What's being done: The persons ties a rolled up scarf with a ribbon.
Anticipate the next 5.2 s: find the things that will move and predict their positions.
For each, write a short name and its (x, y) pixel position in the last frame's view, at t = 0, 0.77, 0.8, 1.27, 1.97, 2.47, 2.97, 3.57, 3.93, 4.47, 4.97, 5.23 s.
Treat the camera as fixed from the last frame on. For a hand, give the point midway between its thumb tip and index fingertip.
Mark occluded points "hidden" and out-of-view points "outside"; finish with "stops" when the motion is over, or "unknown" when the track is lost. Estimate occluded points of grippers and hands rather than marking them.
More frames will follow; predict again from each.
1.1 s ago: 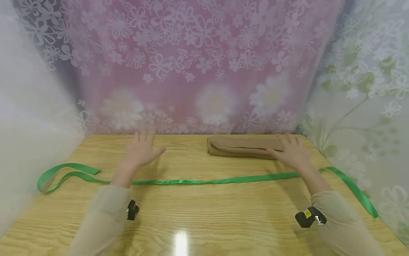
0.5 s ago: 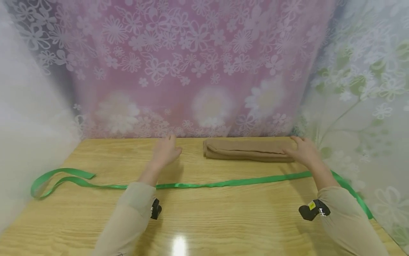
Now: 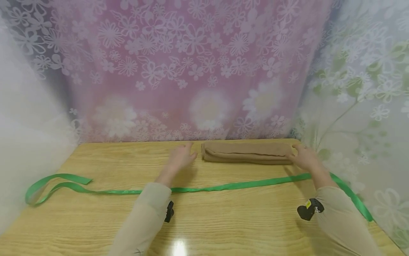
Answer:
rolled tan scarf: (247, 153) (246, 153) (246, 153) (246, 153) (246, 154) (246, 155) (246, 155) (240, 148) (232, 146) (221, 149) (212, 153) (208, 162)
left hand: (199, 147) (213, 148) (214, 148) (216, 152) (217, 156) (214, 157) (213, 155) (204, 147) (198, 142) (185, 143) (176, 145) (172, 146)
right hand: (293, 149) (285, 150) (285, 151) (284, 154) (285, 154) (284, 155) (283, 153) (281, 146) (277, 142) (266, 144) (257, 153) (253, 158)

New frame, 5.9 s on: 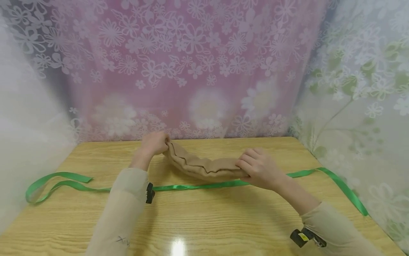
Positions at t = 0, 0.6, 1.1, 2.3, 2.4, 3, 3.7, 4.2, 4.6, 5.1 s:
rolled tan scarf: (202, 169) (195, 174) (194, 179) (193, 183) (193, 183) (191, 186) stops
green satin ribbon: (196, 187) (196, 187) (196, 187) (196, 187) (196, 187) (196, 187) (196, 187) (196, 187) (196, 187) (173, 180)
left hand: (172, 143) (179, 140) (188, 141) (190, 141) (189, 143) (185, 156) (182, 153) (167, 157) (160, 166) (167, 181)
right hand: (241, 167) (230, 179) (216, 195) (191, 216) (187, 219) (180, 228) (188, 239) (215, 188) (232, 176) (235, 183)

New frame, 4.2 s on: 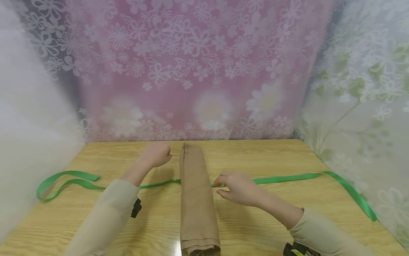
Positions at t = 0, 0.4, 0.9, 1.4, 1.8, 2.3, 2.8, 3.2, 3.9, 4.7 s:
left hand: (173, 158) (166, 167) (172, 182) (174, 183) (173, 179) (162, 180) (149, 174) (144, 173) (140, 170) (149, 152)
right hand: (221, 190) (237, 178) (240, 185) (240, 185) (241, 184) (246, 181) (254, 179) (265, 175) (264, 164) (260, 151)

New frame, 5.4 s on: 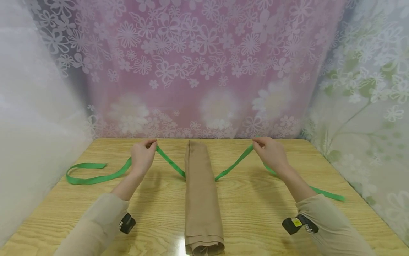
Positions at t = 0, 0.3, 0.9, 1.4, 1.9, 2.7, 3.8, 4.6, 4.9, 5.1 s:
green satin ribbon: (184, 175) (184, 174) (184, 174) (184, 173) (185, 171) (188, 166) (203, 159) stops
left hand: (162, 142) (165, 141) (175, 139) (181, 136) (194, 138) (207, 141) (212, 142) (209, 144) stops
right hand: (257, 142) (253, 142) (244, 141) (241, 141) (233, 143) (219, 154) (207, 149) (209, 146) stops

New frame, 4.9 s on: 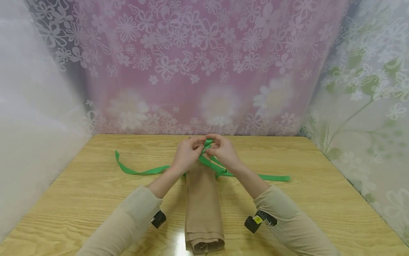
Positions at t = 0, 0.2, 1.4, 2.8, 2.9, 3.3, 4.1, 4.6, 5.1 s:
green satin ribbon: (204, 155) (205, 156) (205, 157) (202, 162) stops
left hand: (210, 143) (209, 143) (200, 145) (171, 155) (170, 155) (166, 156) (149, 153) (143, 151) (128, 154)
right hand: (210, 143) (210, 144) (220, 147) (252, 150) (254, 149) (262, 150) (272, 149) (279, 147) (288, 145)

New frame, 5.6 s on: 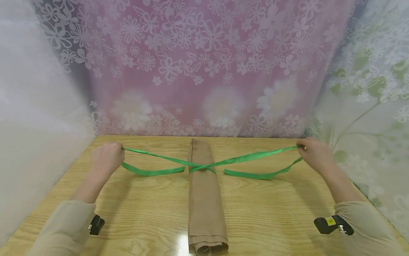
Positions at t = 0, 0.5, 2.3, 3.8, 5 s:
left hand: (120, 154) (111, 156) (92, 168) (124, 165) (189, 171)
right hand: (302, 147) (311, 147) unknown

